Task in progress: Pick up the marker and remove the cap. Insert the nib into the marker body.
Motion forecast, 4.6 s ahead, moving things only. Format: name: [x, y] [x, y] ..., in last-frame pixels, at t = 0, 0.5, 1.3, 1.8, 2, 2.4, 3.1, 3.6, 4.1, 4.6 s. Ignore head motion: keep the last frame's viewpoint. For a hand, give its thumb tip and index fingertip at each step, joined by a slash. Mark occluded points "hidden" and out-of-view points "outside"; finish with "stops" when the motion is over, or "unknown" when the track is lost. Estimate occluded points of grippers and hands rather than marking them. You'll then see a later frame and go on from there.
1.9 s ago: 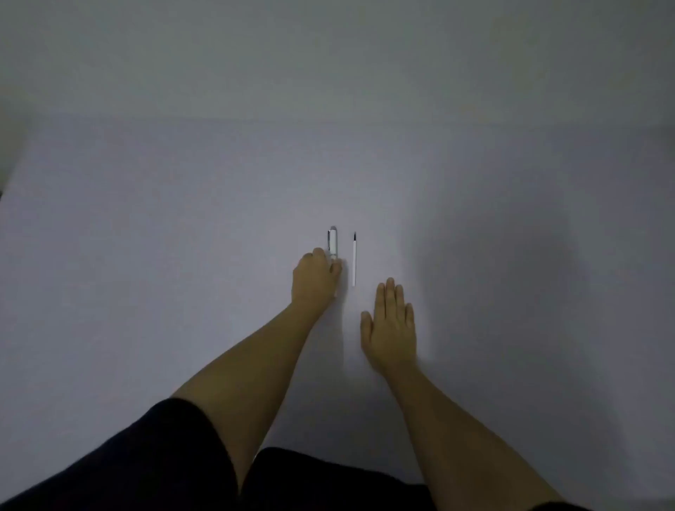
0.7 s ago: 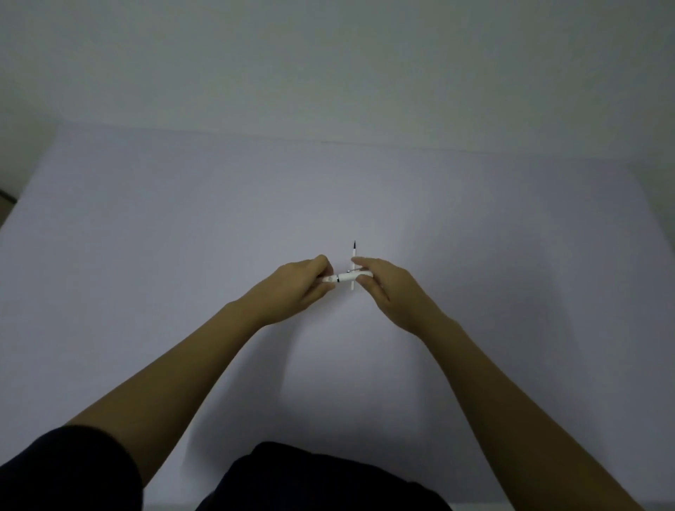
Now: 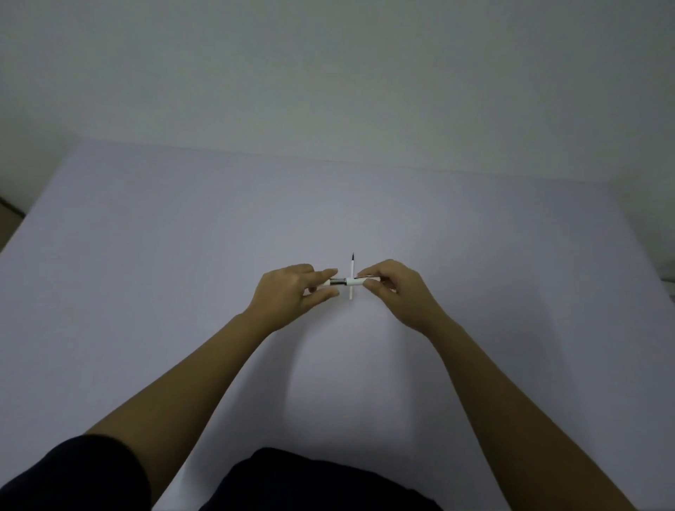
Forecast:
white pen barrel: [316, 286] [317, 265] [318, 263] [323, 269] [334, 267] [336, 260] [334, 256] [338, 251] [339, 246] [344, 243]
white pen cap: [364, 281] [374, 298] [380, 292] stops
silver pen nib section: [339, 282] [337, 245] [336, 246] [349, 260] [354, 266] [357, 257] [359, 255] [366, 245] [364, 240] [375, 234]
left hand: [332, 286]/[334, 268] [320, 258]/[327, 245] [320, 257]/[324, 244] [331, 265]/[321, 277] [338, 265]/[335, 268] [339, 257]/[333, 271] [336, 256]/[329, 263] [341, 251]/[330, 263] [343, 244]/[330, 258] [347, 239]/[345, 249]
right hand: [370, 279]/[362, 273] [373, 288]/[376, 286] [374, 281]/[380, 278] [365, 242]/[358, 253] [355, 263]/[359, 277] [358, 259]/[356, 255] [362, 251]/[359, 251] [366, 249]/[362, 236] [367, 237]/[366, 237] [366, 242]/[366, 231]

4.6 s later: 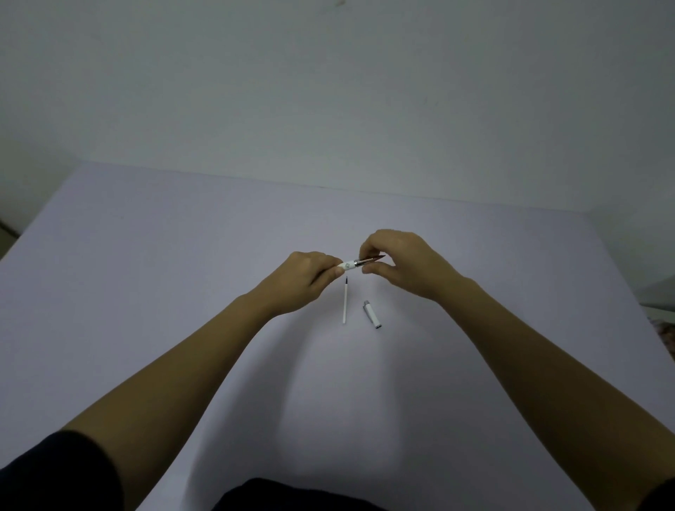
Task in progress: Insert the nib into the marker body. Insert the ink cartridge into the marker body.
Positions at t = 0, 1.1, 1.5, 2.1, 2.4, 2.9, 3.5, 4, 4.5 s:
white pen barrel: [339, 269] [335, 265] [334, 264] [324, 269] [318, 267] [324, 265] [330, 262] [337, 270] [317, 260]
silver pen nib section: [368, 260] [365, 256] [365, 253] [381, 225] [395, 242] [380, 309] stops
black and yellow ink cartridge: hidden hidden hidden [342, 256] [334, 253] [339, 253] [345, 250] [350, 254] [360, 279]
left hand: [341, 265]/[339, 274] [336, 263]/[327, 277] [334, 264]/[325, 277] [324, 266]/[333, 268] [319, 265]/[328, 267] [325, 263]/[331, 266] [332, 262]/[338, 266] [340, 272]/[343, 278] [320, 261]/[321, 267]
right hand: [360, 268]/[360, 257] [363, 257]/[359, 257] [362, 256]/[360, 254] [375, 228]/[373, 220] [389, 247]/[389, 241] [377, 308]/[382, 306] [381, 285]/[382, 287] [360, 240]/[357, 237] [362, 262]/[363, 266]

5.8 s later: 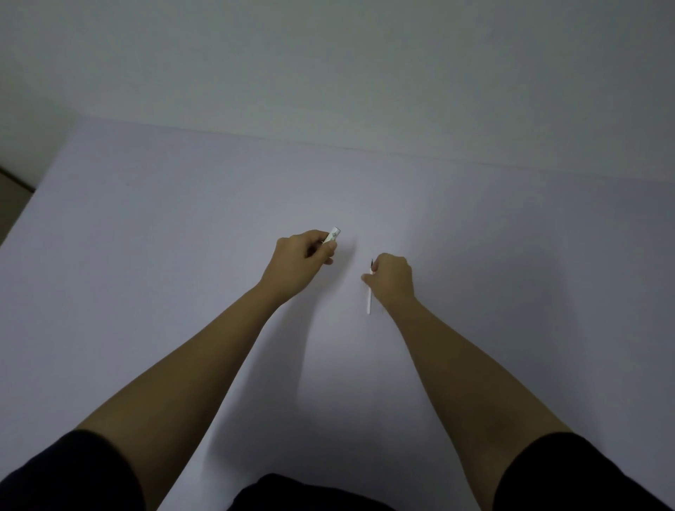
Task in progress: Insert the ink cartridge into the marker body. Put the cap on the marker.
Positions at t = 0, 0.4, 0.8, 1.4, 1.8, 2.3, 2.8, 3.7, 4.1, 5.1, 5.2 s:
white pen barrel: [328, 239] [315, 244] [315, 258] [333, 273] [349, 267] [347, 266] [342, 250] [340, 256] [347, 259] [345, 266] [346, 266]
silver pen nib section: [409, 304] [409, 304] [409, 304] [409, 304] [409, 304] [409, 304] [409, 304] [411, 271] [422, 241] [423, 249] [423, 250]
white ink cartridge: [370, 288] [353, 280] [370, 250] [390, 263] [375, 270] [366, 266] [360, 245] [355, 250] [366, 257] [366, 268] [366, 268]
left hand: [330, 240]/[332, 245] [317, 245]/[319, 250] [318, 259]/[322, 263] [332, 273]/[340, 278] [349, 266]/[353, 274] [350, 265]/[359, 264] [344, 250]/[351, 254] [341, 257]/[346, 260] [349, 260]/[354, 266] [344, 268]/[349, 277] [345, 268]/[349, 275]
right hand: [369, 274]/[375, 271] [355, 268]/[361, 263] [379, 241]/[378, 246] [404, 248]/[402, 251] [385, 257]/[379, 253] [391, 252]/[385, 252] [417, 292]/[420, 289] [409, 268]/[410, 269] [429, 238]/[427, 234] [431, 243]/[429, 239] [429, 244]/[429, 240]

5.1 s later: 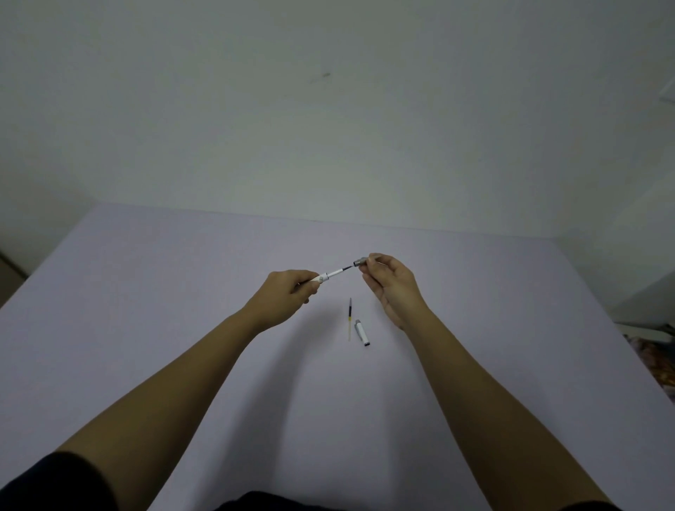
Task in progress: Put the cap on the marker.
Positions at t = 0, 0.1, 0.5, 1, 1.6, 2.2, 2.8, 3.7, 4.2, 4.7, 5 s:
white pen barrel: [314, 280] [314, 280] [315, 279] [317, 280] [322, 281] [322, 278] [323, 277] [324, 280] stops
silver pen nib section: [364, 260] [364, 260] [356, 264] [354, 268] [346, 276] [351, 271] [347, 271] [354, 274] stops
left hand: [313, 281]/[317, 290] [314, 281]/[317, 289] [315, 279]/[316, 290] [317, 281]/[321, 287] [323, 279]/[320, 293] [322, 276]/[322, 288] [326, 277]/[325, 288] stops
right hand: [371, 260]/[369, 257] [369, 260]/[369, 257] [359, 264]/[360, 261] [353, 266]/[354, 263] [346, 271]/[348, 279] [347, 270]/[346, 264] [346, 265]/[345, 270] [351, 276]/[350, 272] [354, 268]/[352, 276] [353, 270]/[352, 280] [352, 279]/[351, 272]

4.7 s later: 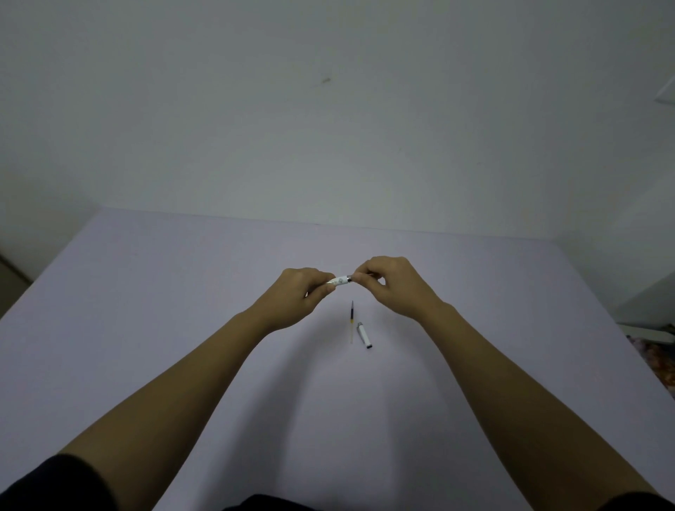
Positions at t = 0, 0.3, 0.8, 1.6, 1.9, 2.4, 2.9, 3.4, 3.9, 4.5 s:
white pen barrel: [332, 281] [330, 282] [332, 279] [332, 277] [318, 282] [316, 282] [314, 280] [312, 276] [313, 276] [313, 282]
white pen cap: [365, 336] [365, 336] [365, 336] [365, 336] [365, 336] [363, 332] [369, 301] [373, 261] [361, 260] [342, 266]
silver pen nib section: [356, 277] [359, 276] [360, 273] [354, 271] [345, 272] [339, 273] [337, 272] [338, 268] [337, 268] hidden
left hand: [334, 281]/[332, 290] [332, 280]/[330, 290] [334, 277]/[329, 288] [330, 276]/[325, 286] [317, 280]/[313, 293] [314, 281]/[311, 293] [313, 280]/[309, 293] [311, 275]/[306, 291] [312, 274]/[304, 290] [312, 282]/[310, 294]
right hand: [355, 272]/[354, 283] [354, 281]/[352, 274] [357, 273]/[354, 272] [354, 264]/[352, 274] [376, 271]/[374, 268] [363, 323]/[371, 328] [367, 303]/[369, 304] [374, 263]/[370, 262] [362, 262]/[356, 260] [337, 267]/[332, 268]

